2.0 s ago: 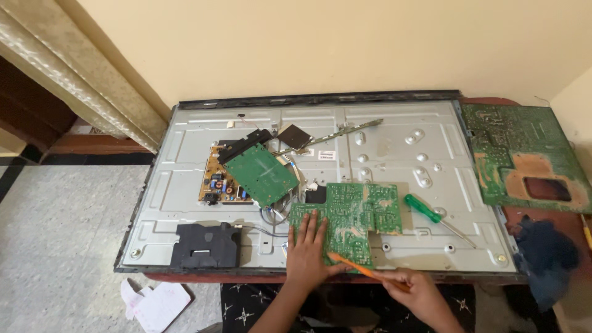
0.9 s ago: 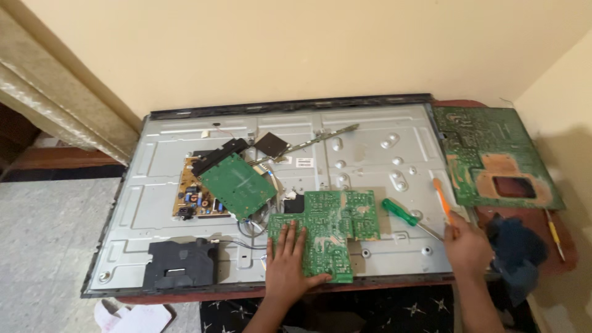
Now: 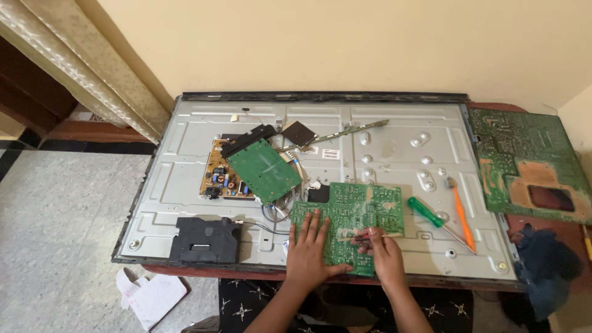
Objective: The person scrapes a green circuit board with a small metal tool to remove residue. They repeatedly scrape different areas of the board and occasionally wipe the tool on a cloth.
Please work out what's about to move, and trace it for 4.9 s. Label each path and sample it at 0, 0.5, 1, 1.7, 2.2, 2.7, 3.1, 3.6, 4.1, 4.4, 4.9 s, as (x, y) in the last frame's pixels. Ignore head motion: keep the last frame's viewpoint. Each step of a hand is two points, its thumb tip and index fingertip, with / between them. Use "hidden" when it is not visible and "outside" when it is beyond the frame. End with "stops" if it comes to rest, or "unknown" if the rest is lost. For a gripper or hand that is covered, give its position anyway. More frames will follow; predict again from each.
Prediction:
small red-handled metal scraper: (372, 237) (370, 247) (372, 245) (369, 247) (363, 250) (371, 257) (378, 259) (370, 265) (375, 265) (373, 263) (366, 254)
right hand: (373, 228)/(359, 235) (349, 242)/(352, 240) (351, 242)/(354, 242) (352, 244)/(353, 242) (347, 244)/(349, 243) (350, 253)/(350, 248) (362, 255)/(361, 247) (354, 255)/(356, 250) (362, 256)/(362, 251) (362, 256)/(363, 250) (356, 248)/(356, 242)

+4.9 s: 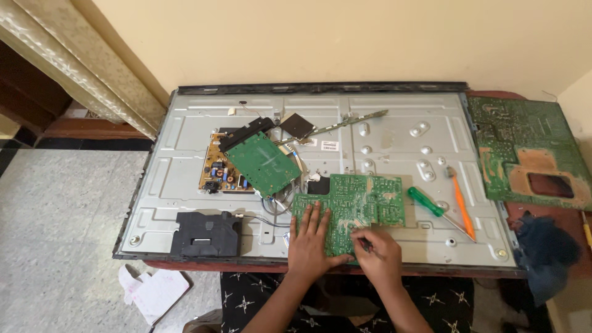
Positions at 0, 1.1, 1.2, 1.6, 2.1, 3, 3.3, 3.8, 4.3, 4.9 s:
orange toothbrush: (462, 203) (462, 203) (462, 203) (464, 202) (357, 267) (414, 217) (422, 215) (472, 217) stops
small red-handled metal scraper: (366, 245) (427, 250) (440, 242) (478, 218) (390, 283) hidden hidden (495, 234) (402, 245) (371, 240)
right hand: (357, 239)/(356, 234) (403, 233)/(399, 230) (458, 236)/(443, 234) (469, 215)/(479, 214) (373, 279)/(372, 273) (415, 237)/(417, 229) (423, 235)/(426, 231) (480, 229)/(492, 223) (416, 222)/(391, 239) (351, 237)/(352, 235)

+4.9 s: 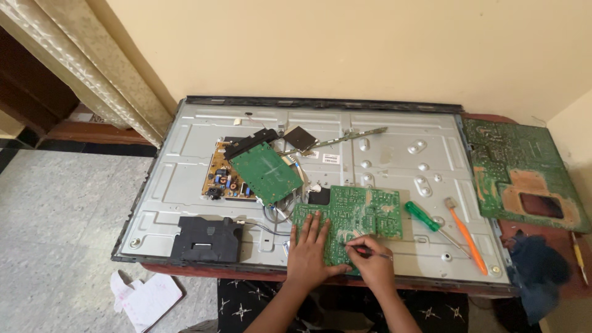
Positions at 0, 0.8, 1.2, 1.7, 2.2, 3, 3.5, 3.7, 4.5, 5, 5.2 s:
small red-handled metal scraper: (368, 251) (367, 242) (374, 240) (364, 244) (366, 252) (362, 244) (362, 239) (381, 239) (399, 257) (380, 250) (377, 257)
right hand: (349, 247)/(350, 245) (347, 241)/(346, 239) (356, 240)/(354, 229) (347, 245)/(346, 240) (347, 248)/(347, 246) (349, 243)/(350, 242) (345, 240)/(346, 239) (363, 238)/(361, 233) (378, 249)/(378, 244) (365, 248)/(367, 245) (358, 250)/(361, 248)

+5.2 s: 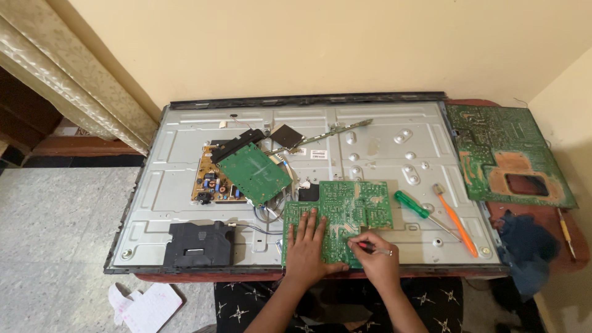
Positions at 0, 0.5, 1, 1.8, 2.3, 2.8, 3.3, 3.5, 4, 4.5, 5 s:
right hand: (351, 242)/(354, 240) (345, 247)/(345, 242) (361, 242)/(359, 238) (359, 251)/(366, 231) (358, 261)/(347, 245) (343, 256)/(334, 236) (342, 259)/(332, 241) (344, 260)/(337, 241) (344, 265)/(335, 246) (351, 276)/(336, 250) (344, 264)/(337, 246)

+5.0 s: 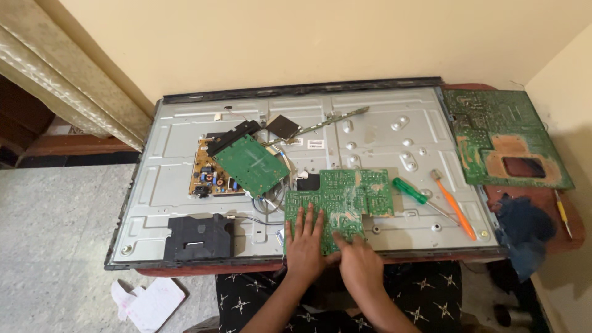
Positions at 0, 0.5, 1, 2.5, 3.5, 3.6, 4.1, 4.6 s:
right hand: (344, 253)/(336, 235) (342, 245)/(336, 224) (341, 250)/(334, 229) (359, 254)/(344, 230) (356, 254)/(341, 234) (356, 257)/(341, 233) (350, 247)/(342, 227) (346, 252)/(340, 228)

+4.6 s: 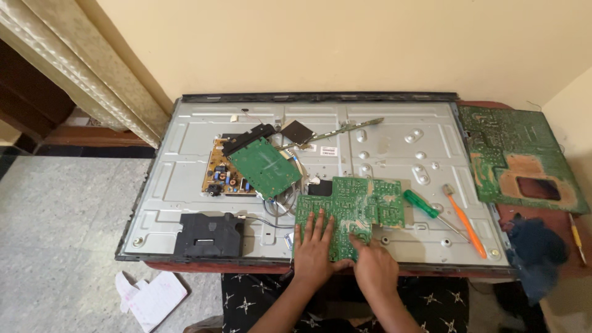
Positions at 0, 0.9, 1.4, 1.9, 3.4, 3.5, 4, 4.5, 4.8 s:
small red-handled metal scraper: hidden hidden hidden hidden hidden hidden (405, 249) (375, 241) (370, 240)
right hand: (355, 260)/(350, 235) (367, 270)/(353, 245) (361, 263)/(351, 240) (365, 264)/(354, 233) (366, 257)/(349, 234) (384, 263)/(371, 242) (391, 249)/(396, 247) (359, 235)/(354, 229) (350, 237)/(349, 233)

